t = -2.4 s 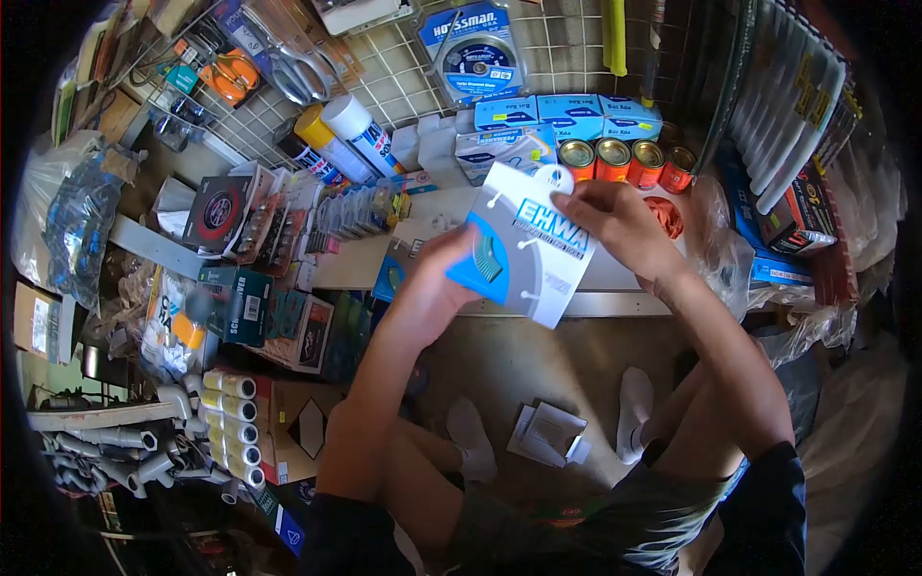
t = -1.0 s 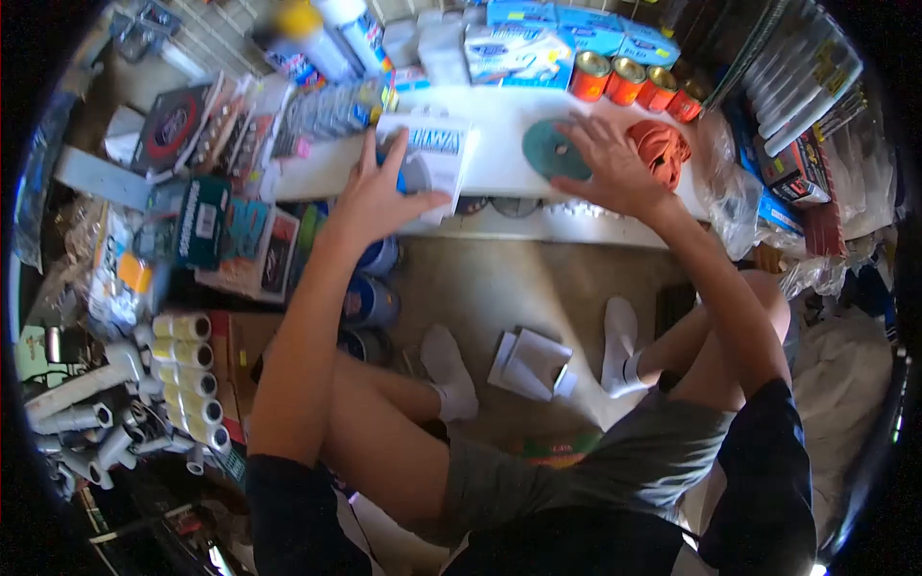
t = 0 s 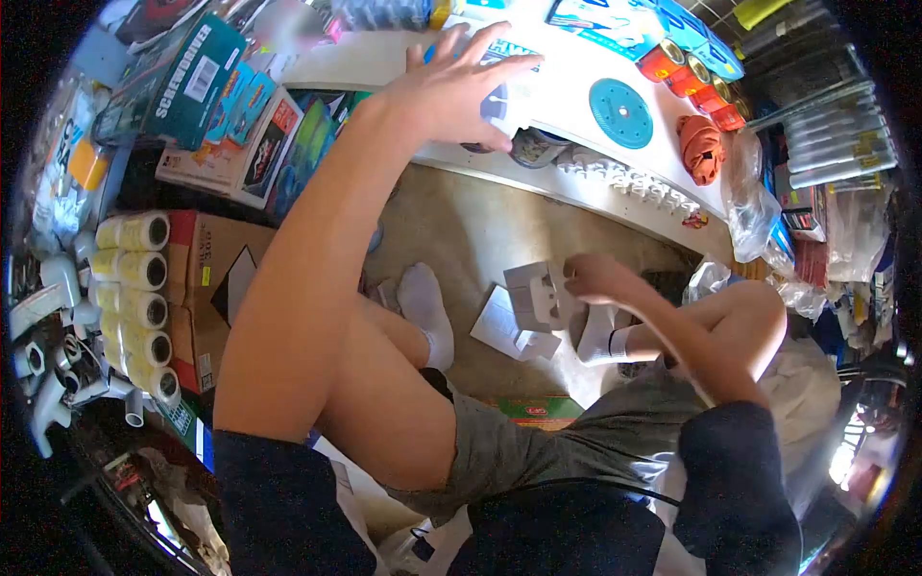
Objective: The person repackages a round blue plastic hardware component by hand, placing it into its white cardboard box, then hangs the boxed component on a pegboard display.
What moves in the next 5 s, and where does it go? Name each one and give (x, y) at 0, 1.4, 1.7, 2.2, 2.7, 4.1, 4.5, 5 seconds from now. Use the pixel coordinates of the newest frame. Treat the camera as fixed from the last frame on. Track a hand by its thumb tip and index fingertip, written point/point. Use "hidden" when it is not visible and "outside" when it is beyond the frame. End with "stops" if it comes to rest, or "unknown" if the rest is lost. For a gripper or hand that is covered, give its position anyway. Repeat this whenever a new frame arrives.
white EHWA cardboard box with flaps: (540, 295) (730, 161) (712, 150) (715, 88) (667, 14) (618, 25) (668, 69) (666, 77)
round teal disc: (621, 112) (621, 112) (621, 112) (621, 112) (621, 112) (684, 121) (686, 85) (681, 77)
left hand: (489, 137)/(534, 61) (660, 176)/(669, 103) (681, 113)/(657, 94) (656, 37)/(637, 51) outside outside/(531, 6) (612, 21)/(601, 41) (624, 57)/(612, 65)
right hand: (568, 283)/(571, 278) (771, 91)/(755, 105) (760, 90)/(748, 91) (714, 111)/(743, 73) (721, 69)/(694, 61) (698, 105)/(694, 91) (711, 83)/(710, 75) (705, 80)/(712, 75)

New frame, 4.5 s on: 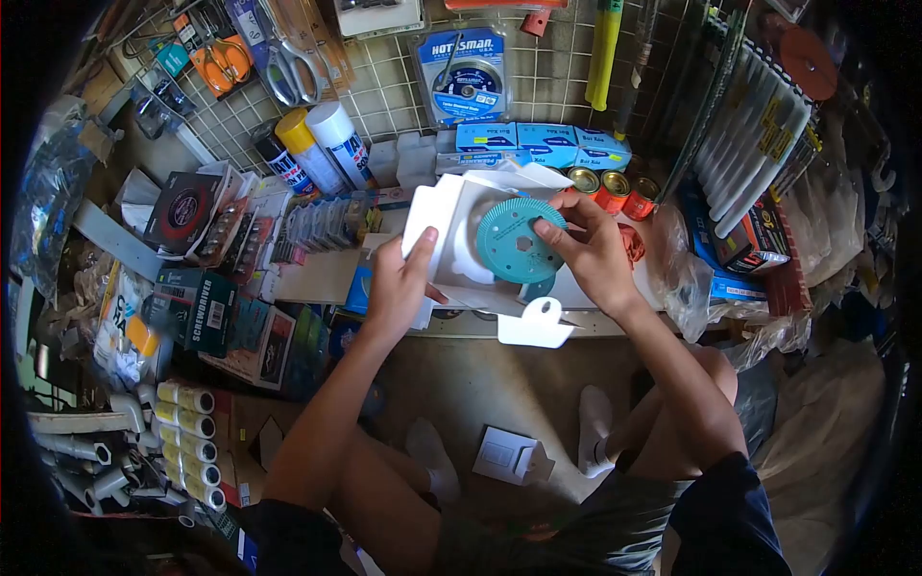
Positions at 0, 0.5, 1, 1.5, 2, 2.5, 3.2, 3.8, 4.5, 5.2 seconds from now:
white EHWA cardboard box with flaps: (483, 248) (492, 250) (499, 251) (505, 261) (500, 255) (502, 242) (487, 242) (482, 230) (515, 260) (524, 261)
round teal disc: (520, 240) (511, 238) (523, 245) (519, 255) (512, 246) (518, 233) (502, 230) hidden hidden hidden
left hand: (430, 230)/(444, 239) (459, 248)/(463, 251) (458, 249)/(458, 259) (466, 253)/(465, 252) (465, 260)/(456, 257) (463, 249)/(455, 248) (444, 250)/(456, 239) (442, 241)/(438, 219) (467, 260)/(468, 219) (483, 267)/(476, 221)
right hand: (539, 227)/(544, 213) (527, 230)/(541, 216) (533, 235)/(546, 218) (530, 248)/(549, 226) (530, 245)/(555, 205) (540, 241)/(560, 216) (569, 193)/(528, 210) (540, 225)/(524, 230) (546, 220)/(550, 210) (549, 213)/(554, 198)

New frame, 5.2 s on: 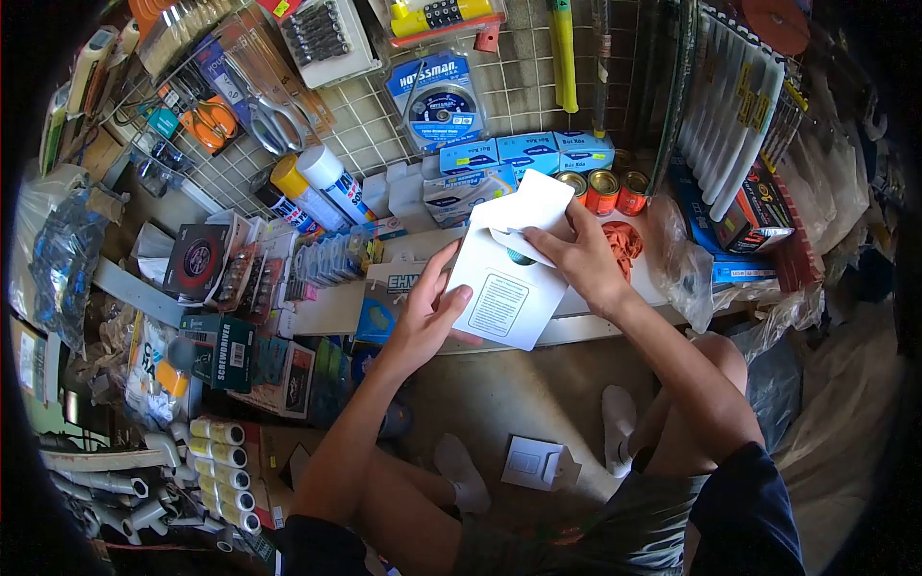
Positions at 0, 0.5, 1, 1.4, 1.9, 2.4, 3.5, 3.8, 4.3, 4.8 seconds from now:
white EHWA cardboard box with flaps: (510, 276) (497, 282) (505, 285) (501, 281) (503, 279) (492, 287) (500, 297) (496, 297) (499, 293) (506, 311)
left hand: (469, 288)/(460, 244) (461, 277)/(456, 242) (470, 279)/(467, 246) (469, 280)/(461, 240) (475, 282)/(460, 241) (472, 293)/(452, 247) (481, 289)/(479, 279) (483, 293)/(479, 273) (490, 294)/(478, 264) (467, 273)/(493, 290)
right hand: (526, 227)/(533, 210) (501, 276)/(502, 226) (509, 265)/(500, 225) (514, 249)/(495, 217) (511, 254)/(493, 220) (509, 270)/(487, 225) (503, 277)/(508, 241) (501, 277)/(505, 237) (501, 274)/(515, 229) (563, 195)/(502, 229)

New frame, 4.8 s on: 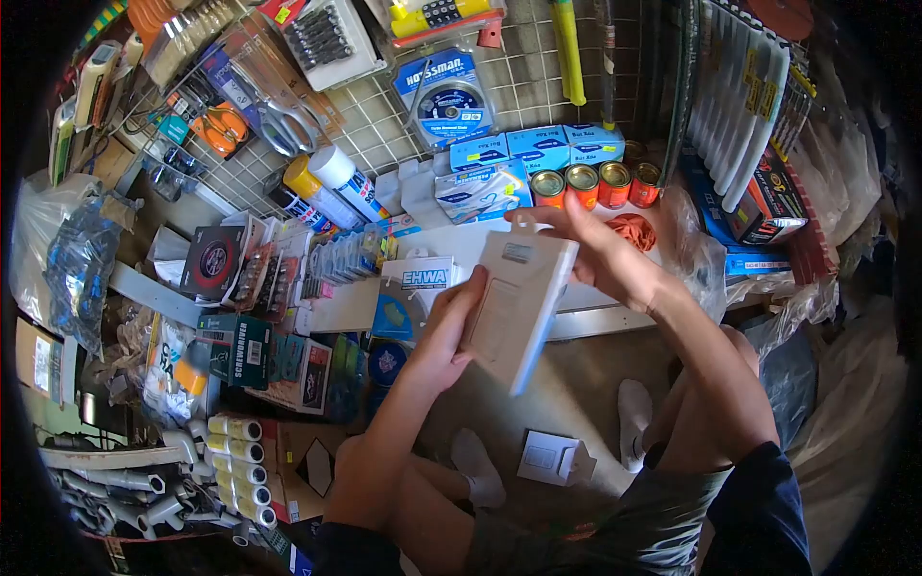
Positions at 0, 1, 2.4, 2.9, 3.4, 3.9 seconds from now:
white EHWA cardboard box with flaps: (519, 305) (390, 288) (424, 302) (412, 319) stops
white EHWA cardboard box with flaps: (549, 458) (549, 458) (549, 458) (539, 445) (496, 362) (514, 263)
left hand: (478, 268)/(505, 285) (349, 272)/(367, 280) (455, 297)/(413, 254) (450, 281)/(439, 257) (516, 356)/(500, 299) (423, 295)/(421, 252)
right hand: (570, 189)/(512, 224) (576, 216)/(574, 204) (573, 445)/(573, 424) (559, 438)/(571, 426) (514, 320)/(531, 318) (581, 211)/(590, 203)

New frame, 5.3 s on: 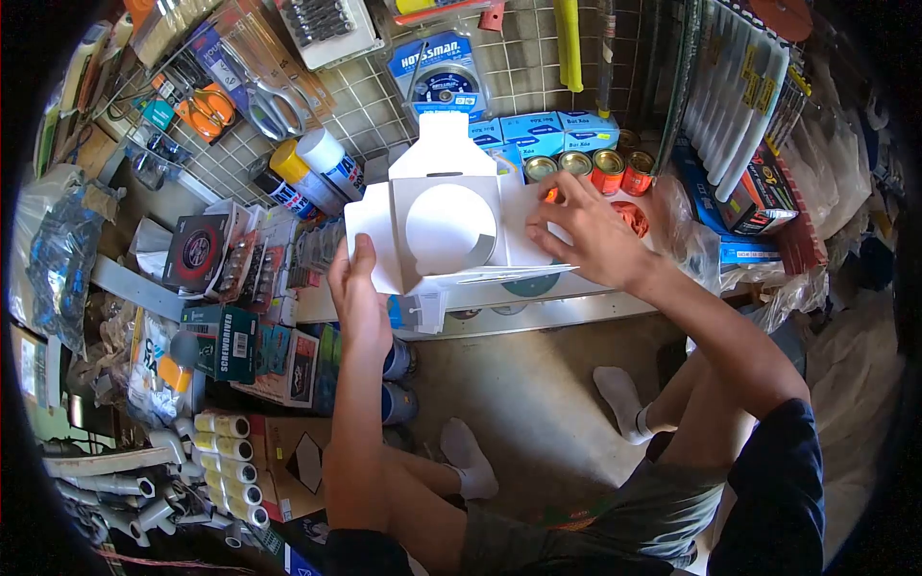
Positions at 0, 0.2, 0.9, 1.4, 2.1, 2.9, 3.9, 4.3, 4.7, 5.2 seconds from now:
white EHWA cardboard box with flaps: (447, 230) (436, 229) (429, 238) (435, 241) (494, 247) (502, 261) (526, 254) (517, 243) (519, 249) (521, 237)
round teal disc: (530, 282) (530, 282) (524, 271) (531, 271) (509, 208) (526, 269) hidden hidden hidden hidden
left hand: (362, 233)/(369, 220) (350, 234)/(359, 222) (355, 237)/(365, 231) (361, 241)/(373, 241) (420, 234)/(428, 230) (428, 247)/(439, 232) (447, 265)/(452, 245) (456, 276)/(464, 255) (447, 274)/(457, 258) (452, 272)/(440, 242)
right hand: (538, 235)/(534, 225) (531, 244)/(512, 226) (539, 314)/(518, 245) (540, 311)/(529, 247) (551, 225)/(516, 206) (578, 272)/(510, 225) (552, 266)/(539, 209) (570, 222)/(549, 195) (571, 230)/(556, 214) (574, 235)/(561, 203)

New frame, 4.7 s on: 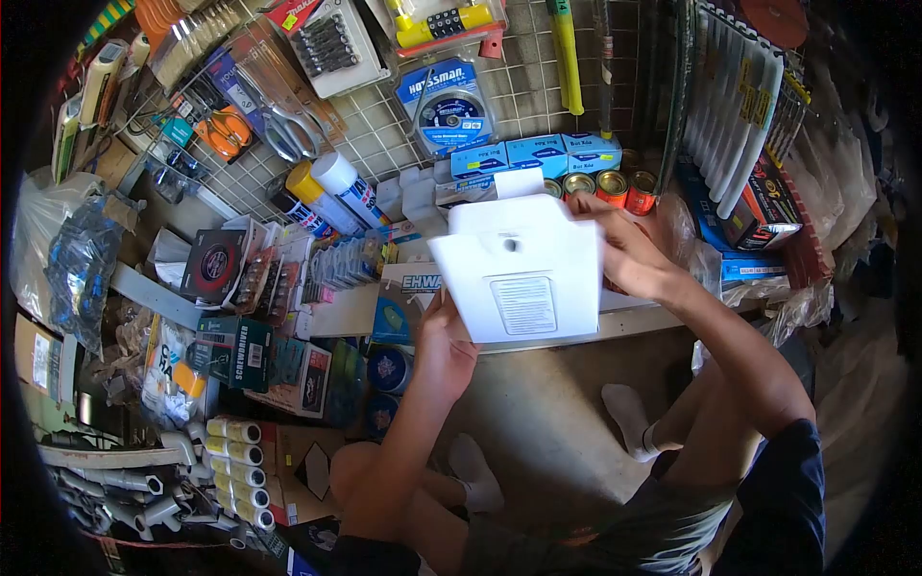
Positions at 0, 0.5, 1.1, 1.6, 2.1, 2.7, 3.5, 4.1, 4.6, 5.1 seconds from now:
white EHWA cardboard box with flaps: (519, 271) (521, 259) (522, 269) (538, 290) (536, 274) (529, 261) (509, 272) (495, 278) (516, 286) (517, 287)
round teal disc: hidden hidden (538, 279) hidden hidden (531, 269) (493, 230) hidden hidden hidden
left hand: (451, 294)/(462, 279) (456, 292)/(446, 263) (513, 305)/(455, 257) (498, 313)/(509, 309) (509, 312)/(485, 271) (498, 296)/(462, 267) (409, 280)/(451, 262) (454, 275)/(470, 292) (477, 280)/(484, 303) (471, 282)/(485, 291)
right hand: (566, 253)/(553, 238) (571, 257)/(561, 225) (558, 269)/(566, 234) (591, 248)/(581, 255) (578, 265)/(573, 226) (566, 263)/(578, 215) (540, 268)/(541, 217) (532, 241)/(532, 209) (541, 235)/(529, 237) (549, 222)/(550, 213)

